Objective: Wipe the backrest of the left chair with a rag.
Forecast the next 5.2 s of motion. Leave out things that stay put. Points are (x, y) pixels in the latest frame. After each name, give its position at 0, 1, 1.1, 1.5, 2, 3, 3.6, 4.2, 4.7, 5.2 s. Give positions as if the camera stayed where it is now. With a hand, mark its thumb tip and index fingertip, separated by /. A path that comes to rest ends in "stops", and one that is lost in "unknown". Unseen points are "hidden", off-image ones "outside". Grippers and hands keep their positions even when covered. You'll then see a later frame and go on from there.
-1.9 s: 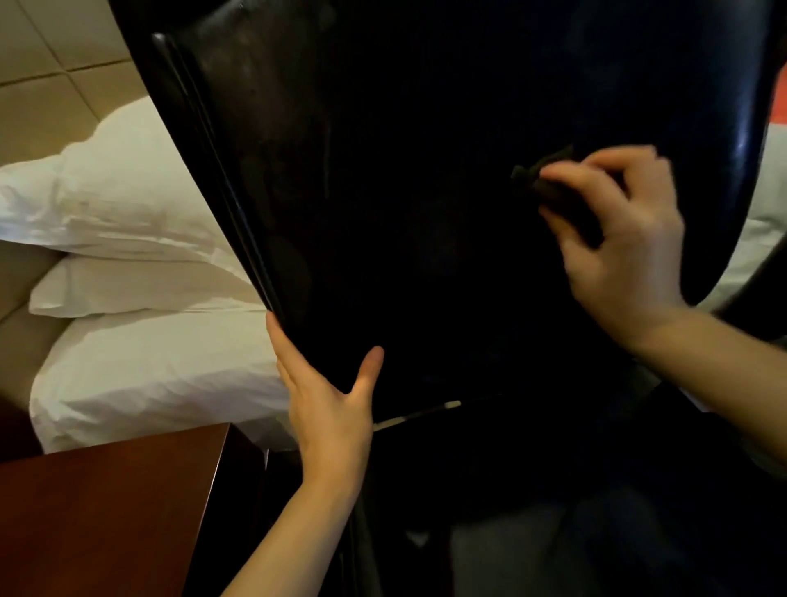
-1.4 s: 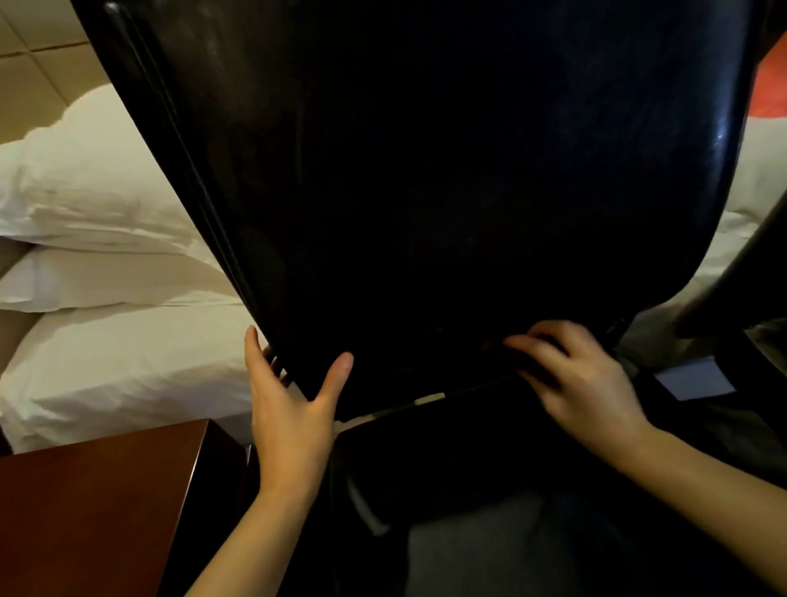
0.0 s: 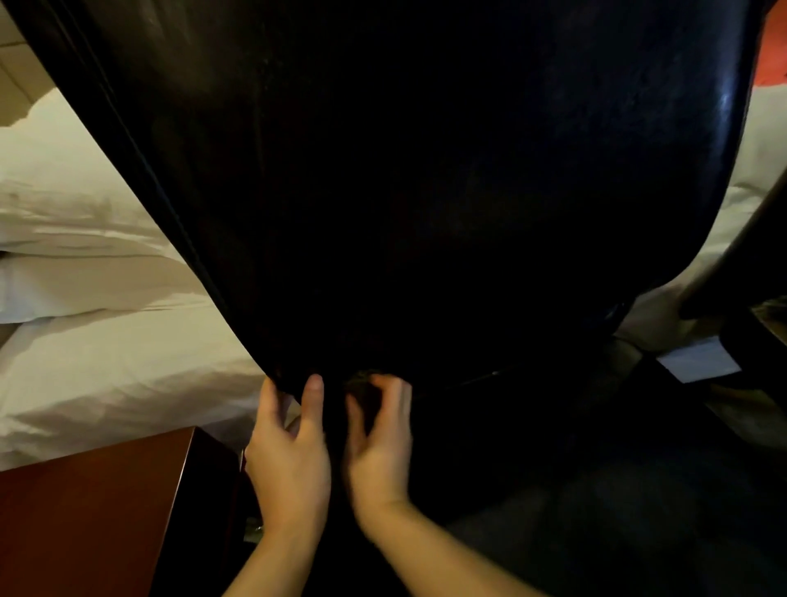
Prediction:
dark olive-brown rag: (363, 396) (419, 377) (387, 394) (547, 345) (332, 409) (152, 148) (204, 224) (342, 409) (321, 426) (465, 377)
left hand: (313, 380)/(295, 356) (313, 380)/(288, 355) (313, 381)/(292, 355) (306, 384)/(286, 357) (272, 455)/(284, 372) (195, 326)/(188, 261) (244, 422)/(235, 314) (297, 465)/(294, 382) (314, 468)/(298, 413) (396, 493)/(379, 451)
right hand: (357, 397)/(369, 381) (403, 375)/(421, 364) (371, 391)/(385, 379) (526, 337)/(544, 336) (321, 402)/(325, 398) (173, 164)/(140, 105) (230, 256)/(204, 201) (359, 447)/(326, 398) (331, 410)/(328, 406) (472, 359)/(461, 350)

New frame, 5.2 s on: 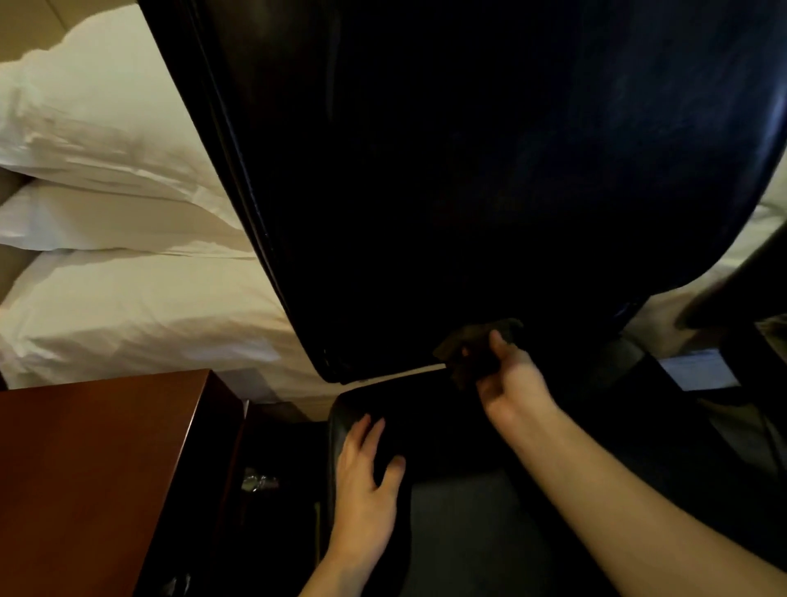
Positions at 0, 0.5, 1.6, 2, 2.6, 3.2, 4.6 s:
dark olive-brown rag: (476, 352) (580, 362) (650, 304) (623, 324) (611, 335) (541, 332) (753, 236)
left hand: (398, 450)/(386, 411) (396, 458)/(380, 411) (527, 424)/(517, 387) (524, 424)/(516, 387) (524, 428)/(518, 389) (523, 431)/(516, 392) (518, 441)/(515, 398)
right hand: (486, 336)/(475, 327) (571, 368)/(577, 349) (636, 297)/(636, 309) (615, 323)/(619, 335) (617, 323)/(617, 340) (536, 324)/(555, 319) (712, 246)/(760, 229)

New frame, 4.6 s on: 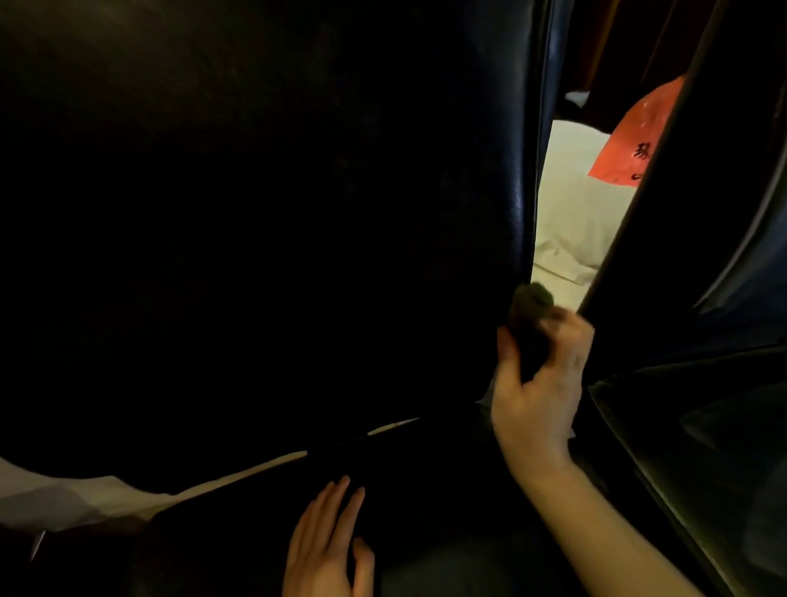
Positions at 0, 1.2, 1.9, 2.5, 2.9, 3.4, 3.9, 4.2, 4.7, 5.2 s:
dark olive-brown rag: (531, 322) (519, 357) (518, 188) (547, 253) (527, 342) (525, 327) (522, 339) (520, 402) (511, 366) (496, 395)
left hand: (362, 551)/(368, 492) (360, 545)/(365, 489) (363, 547)/(368, 489) (396, 450)/(389, 390) (391, 368)/(368, 293) (395, 366)/(371, 295) (395, 361)/(377, 301) (424, 360)/(373, 303) (419, 360)/(380, 304) (334, 394)/(313, 334)
right hand: (503, 331)/(534, 317) (501, 379)/(506, 345) (509, 209)/(508, 196) (520, 264)/(561, 223) (509, 347)/(536, 311) (516, 334)/(530, 300) (519, 342)/(526, 314) (520, 403)/(518, 392) (504, 361)/(510, 358) (493, 393)/(499, 393)

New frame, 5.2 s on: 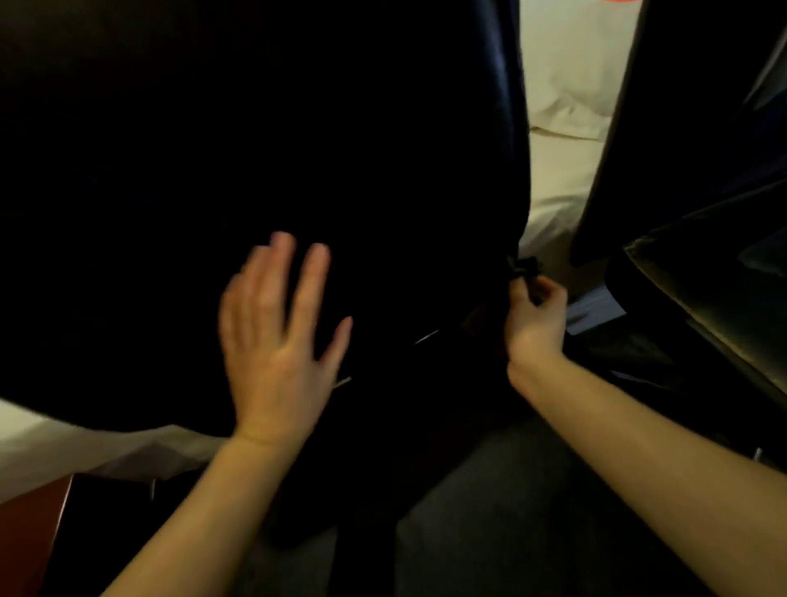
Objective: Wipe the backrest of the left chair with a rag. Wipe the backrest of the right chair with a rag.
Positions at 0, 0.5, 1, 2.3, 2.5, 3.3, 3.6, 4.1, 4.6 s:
dark olive-brown rag: (523, 281) (378, 356) (356, 366) (284, 530) (342, 552) hidden hidden (773, 535) outside
left hand: (345, 309)/(300, 249) (289, 317)/(250, 256) (223, 362)/(195, 298) (198, 410)/(154, 342) (273, 475)/(280, 433) unknown
right hand: (518, 279)/(525, 278) (379, 336)/(391, 335) (354, 350)/(366, 350) (291, 484)/(297, 464) (356, 514)/(349, 485) unknown

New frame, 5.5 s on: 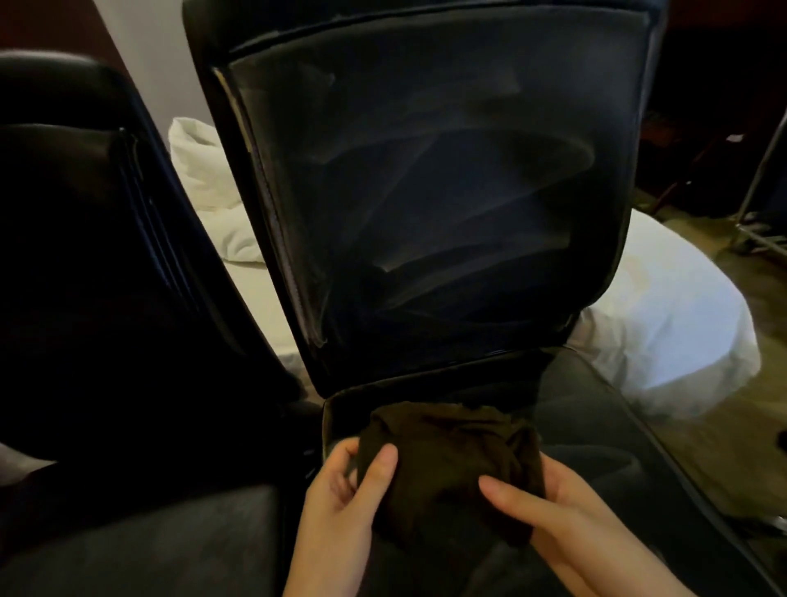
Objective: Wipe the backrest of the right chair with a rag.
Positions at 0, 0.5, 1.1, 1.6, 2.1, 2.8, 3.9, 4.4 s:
dark olive-brown rag: (450, 480) (426, 529) (420, 315) (325, 126) (282, 33) (290, 46) (235, 70) (267, 39)
left hand: (402, 454)/(399, 440) (397, 506)/(394, 491) (441, 282)/(447, 275) (322, 80)/(305, 30) outside/(227, 15) outside/(225, 17) (191, 16)/(224, 28) (197, 11)/(229, 25)
right hand: (483, 507)/(461, 449) (451, 571)/(450, 456) (404, 325)/(400, 255) (321, 164)/(303, 102) (271, 32)/outside (305, 37)/outside (228, 87)/(211, 52) (263, 17)/outside

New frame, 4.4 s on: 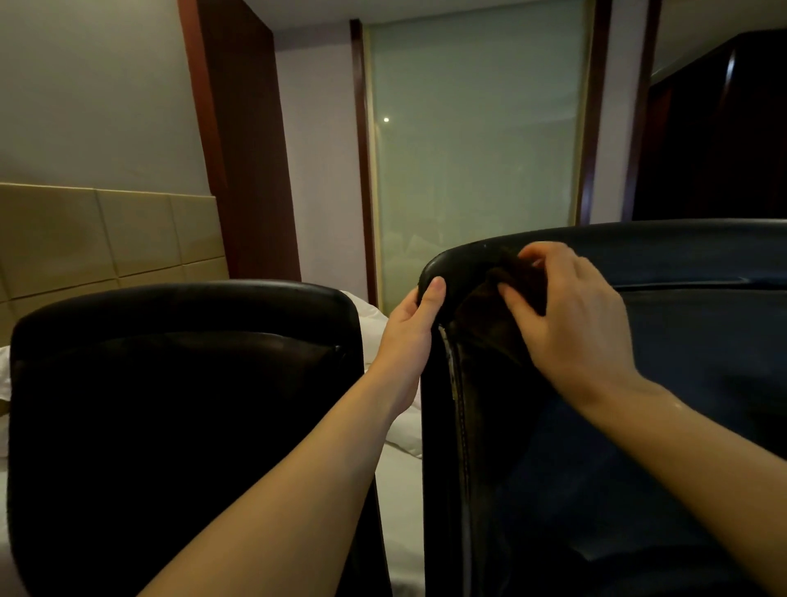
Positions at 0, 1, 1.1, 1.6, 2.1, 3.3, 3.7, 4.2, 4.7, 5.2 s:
dark olive-brown rag: (502, 308) (462, 386) (459, 355) (457, 367) (459, 319) (466, 333) (464, 335) (461, 398) (477, 385) (462, 351)
left hand: (441, 279)/(457, 284) (422, 316)/(453, 329) (421, 317)/(454, 327) (422, 318)/(454, 332) (420, 317)/(449, 321) (420, 323)/(458, 330) (418, 345)/(447, 347) (415, 349)/(444, 357) stops
right hand: (504, 293)/(518, 255) (458, 415)/(451, 375) (458, 375)/(452, 337) (456, 395)/(453, 360) (443, 331)/(440, 295) (449, 350)/(445, 315) (457, 369)/(461, 311) (454, 437)/(451, 385) (476, 413)/(465, 370) (460, 372)/(452, 331)

